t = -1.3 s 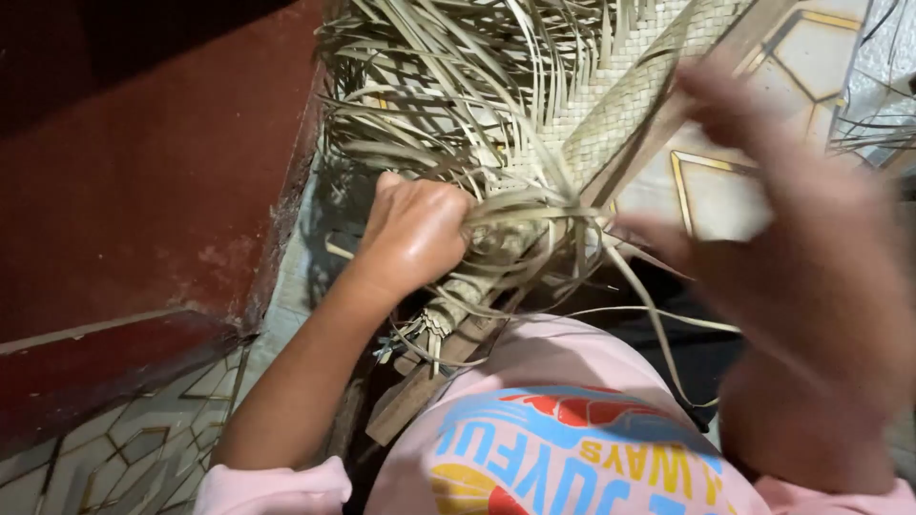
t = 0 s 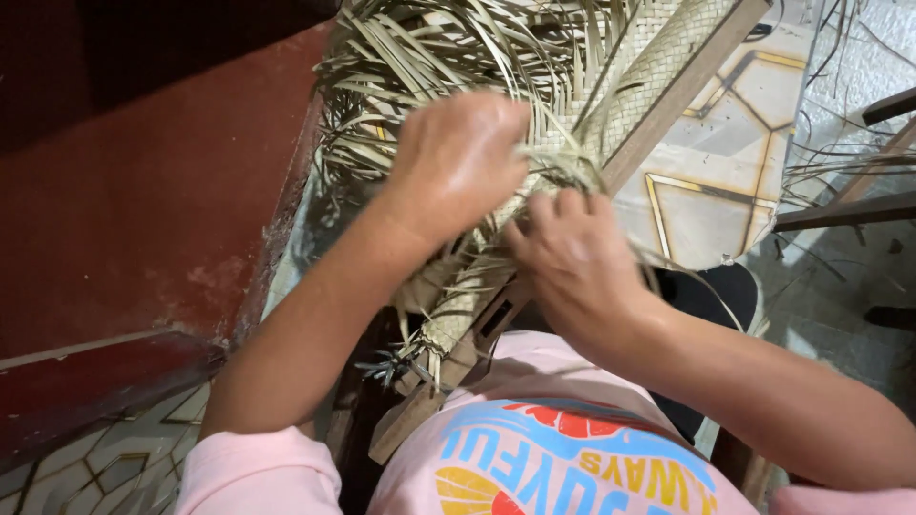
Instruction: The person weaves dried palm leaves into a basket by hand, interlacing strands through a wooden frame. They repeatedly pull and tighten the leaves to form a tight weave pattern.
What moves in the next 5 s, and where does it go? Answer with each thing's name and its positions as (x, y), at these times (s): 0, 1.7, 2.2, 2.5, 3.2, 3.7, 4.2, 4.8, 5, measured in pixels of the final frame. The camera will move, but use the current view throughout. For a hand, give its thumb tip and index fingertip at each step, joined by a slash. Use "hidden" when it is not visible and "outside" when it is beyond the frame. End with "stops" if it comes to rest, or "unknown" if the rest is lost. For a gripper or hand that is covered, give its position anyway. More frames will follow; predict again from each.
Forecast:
woven palm leaf mat: (587, 129) (538, 150) (521, 154) (508, 152) (524, 150) stops
long dried palm leaf strip: hidden hidden hidden (436, 214) (442, 238) (445, 238) (437, 248) (414, 262) (408, 266)
left hand: (499, 151)/(499, 164) (369, 218)/(384, 194) (400, 232)/(415, 212) (510, 339)/(493, 257) (524, 328)/(508, 359) (343, 279)/(365, 285) (373, 282)/(376, 276) (349, 290)/(346, 296) (341, 293)/(343, 298)
right hand: (544, 261)/(536, 243) (760, 215)/(770, 153) (504, 255)/(504, 260) (549, 299)/(494, 264) (453, 247)/(455, 236) (444, 274)/(460, 270) (435, 261)/(443, 262) (432, 259)/(448, 254) (429, 263)/(453, 262)

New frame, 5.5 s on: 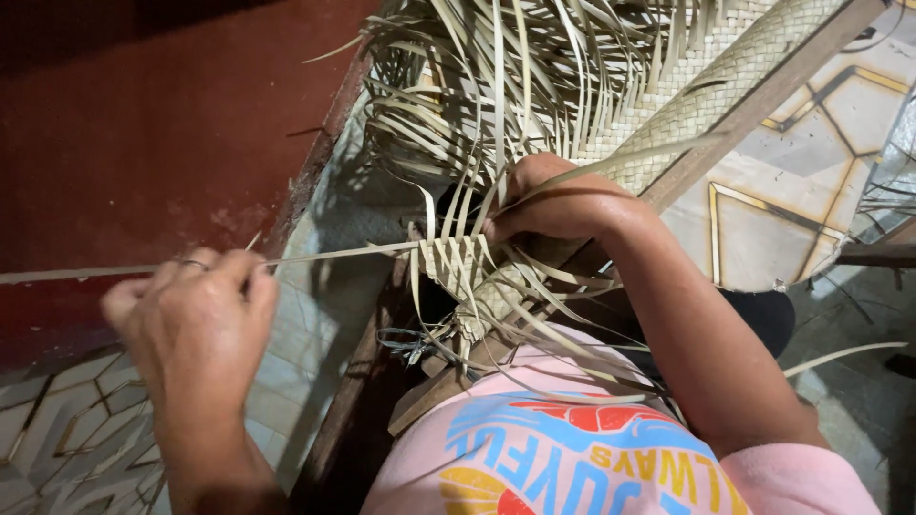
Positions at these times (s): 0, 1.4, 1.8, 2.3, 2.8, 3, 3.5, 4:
long dried palm leaf strip: (386, 249) hidden hidden (311, 309) (121, 186) (137, 181) (298, 92) (327, 119)
left hand: (258, 270)/(256, 265) (444, 227)/(440, 207) (486, 242)/(502, 222) (167, 392)/(146, 350) (470, 223)/(467, 223) (480, 230)/(469, 222) (459, 229)/(459, 225) (470, 237)/(456, 235)
right hand: (486, 237)/(499, 245) (494, 217)/(502, 217) (507, 212)/(504, 217) (606, 215)/(596, 148) (518, 218)/(500, 221) (506, 220)/(500, 216) (502, 224)/(499, 225) (500, 226)/(500, 231)

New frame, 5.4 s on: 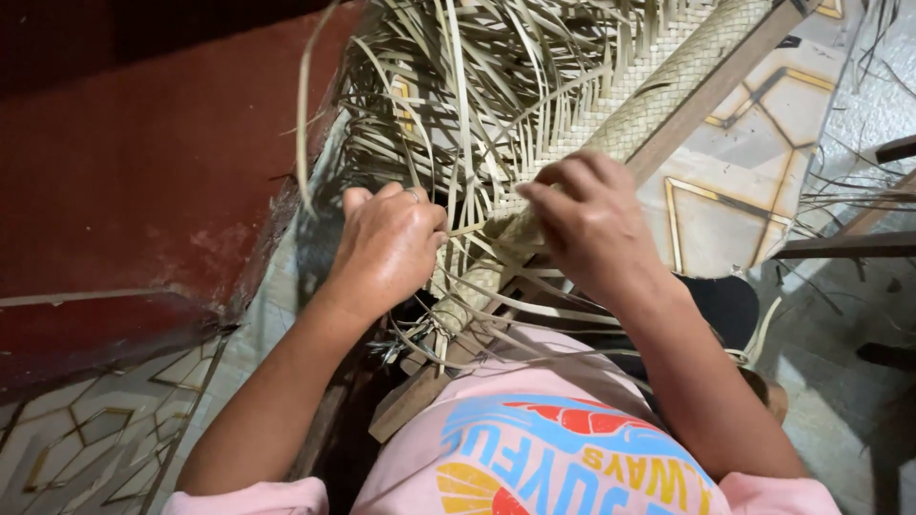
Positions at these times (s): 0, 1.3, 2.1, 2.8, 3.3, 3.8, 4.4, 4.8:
woven palm leaf mat: (580, 136) (594, 135) (591, 120) (601, 118) stops
long dried palm leaf strip: (302, 122) (309, 118) (292, 97) (259, 81) (278, 77) (310, 65) hidden hidden
left hand: (441, 242)/(437, 244) (414, 245)/(426, 274) (424, 239)/(431, 263) (420, 222)/(432, 245) (435, 245)/(444, 266) (481, 215)/(478, 245) (457, 225)/(461, 233) (471, 237)/(457, 239)
right hand: (535, 206)/(518, 195) (576, 260)/(552, 226) (464, 222)/(480, 219) (507, 284)/(512, 272) (539, 324)/(538, 301) (495, 237)/(506, 251) (480, 227)/(484, 214) (486, 191)/(488, 189)

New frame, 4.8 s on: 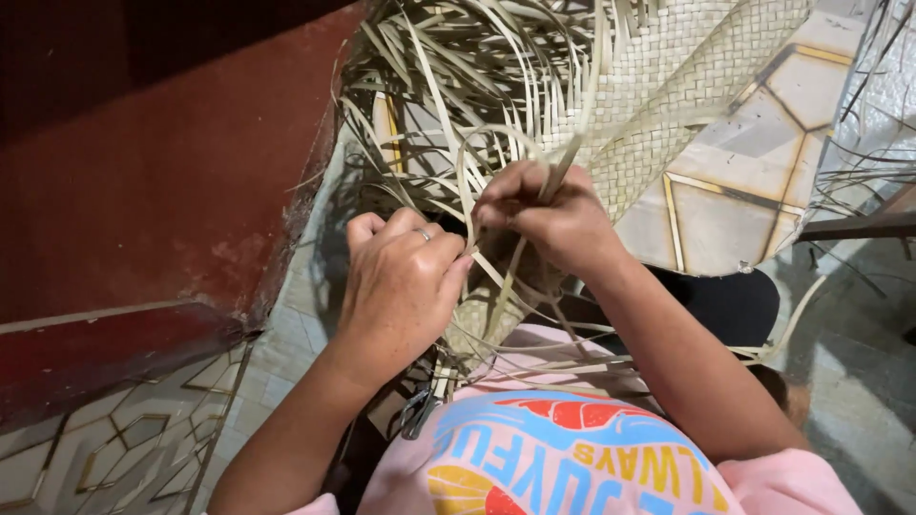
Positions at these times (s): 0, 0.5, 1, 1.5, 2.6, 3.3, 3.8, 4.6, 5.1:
woven palm leaf mat: (601, 140) (596, 144) (604, 145) (604, 141) (605, 144) (606, 147) (604, 137) (604, 160) (593, 166)
left hand: (468, 265)/(454, 268) (454, 250)/(455, 250) (453, 256)/(465, 259) (453, 249)/(450, 250) (471, 251)/(462, 253) (473, 238)/(459, 239) (475, 244)/(455, 252) (474, 224)/(464, 236) (440, 37)/(435, 58)
right hand: (482, 217)/(484, 214) (542, 346)/(554, 319) (503, 223)/(505, 241) (493, 246)/(487, 222) (499, 268)/(519, 276) (497, 238)/(504, 224) (521, 192)/(527, 185) (657, 225)/(697, 192) (474, 257)/(481, 241)

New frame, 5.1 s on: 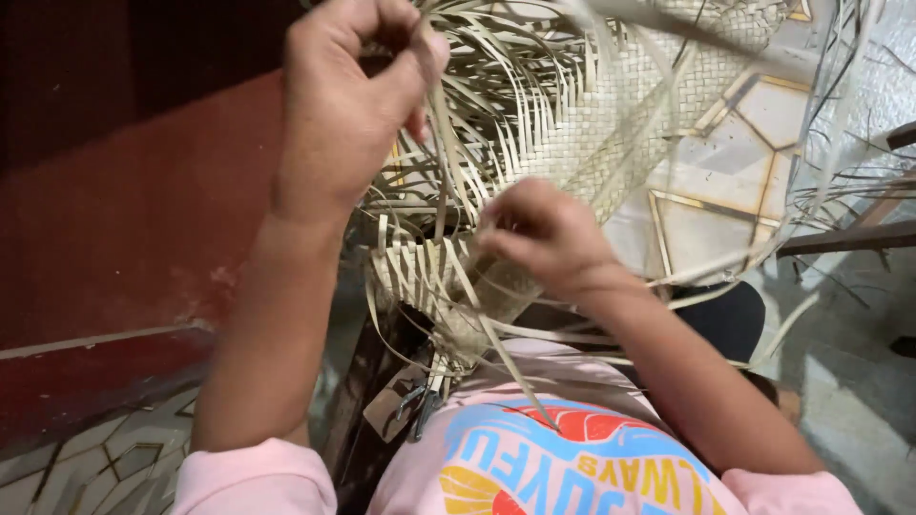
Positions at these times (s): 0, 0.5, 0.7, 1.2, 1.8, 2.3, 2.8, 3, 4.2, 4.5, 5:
woven palm leaf mat: (580, 157) (565, 155) (569, 157) (569, 155) (571, 154) (575, 151) (584, 146) (582, 143) (577, 150) (591, 151) (594, 143)
left hand: (444, 42)/(440, 60) (413, 237)/(428, 230) (393, 230)/(417, 227) (414, 233)/(429, 231) (363, 274)/(371, 294) (443, 259)/(414, 225) (462, 247)/(446, 255) (449, 246)/(446, 253) (509, 263)/(471, 275) (476, 247)/(493, 256) (491, 263)/(486, 250)
right hand: (474, 251)/(480, 236) (460, 234)/(454, 225) (454, 249)/(444, 231) (461, 248)/(450, 234) (461, 250)/(451, 238) (478, 237)/(467, 228) (473, 200)/(468, 206) (470, 208)/(478, 213) (657, 128)/(701, 147) (523, 159)/(511, 147) (540, 291)/(514, 263)

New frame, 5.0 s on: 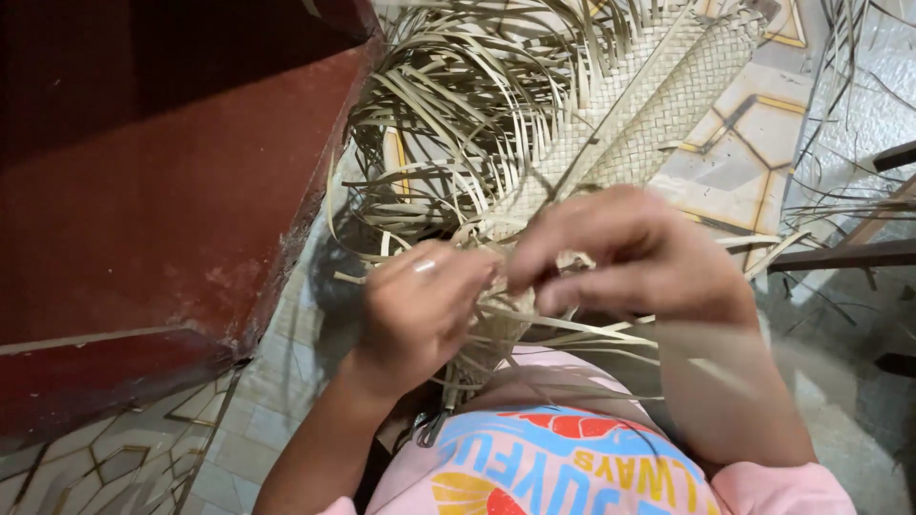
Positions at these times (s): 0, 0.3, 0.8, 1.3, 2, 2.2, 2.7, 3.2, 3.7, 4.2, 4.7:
woven palm leaf mat: (587, 164) (582, 166) (571, 166) (563, 174) (572, 177) (570, 178) (566, 178) (571, 182) (567, 185) (579, 176) (582, 178)
left hand: (487, 276)/(482, 263) (53, 226)/(64, 196) (158, 331)/(166, 261) (447, 251)/(449, 239) (434, 241)/(431, 231) (423, 251)/(421, 242) (433, 259)/(425, 263) (402, 238)/(422, 253) (445, 246)/(436, 264) (455, 246)/(456, 276) (451, 246)/(452, 242)
right hand: (533, 305)/(509, 277) (511, 229)/(483, 216) (508, 228)/(515, 240) (490, 308)/(532, 311) (541, 357)/(546, 355) (519, 277)/(522, 278) (439, 246)/(450, 240) (469, 273)/(480, 263) (530, 301)/(538, 282) (492, 239)/(493, 255) (498, 273)/(487, 255)

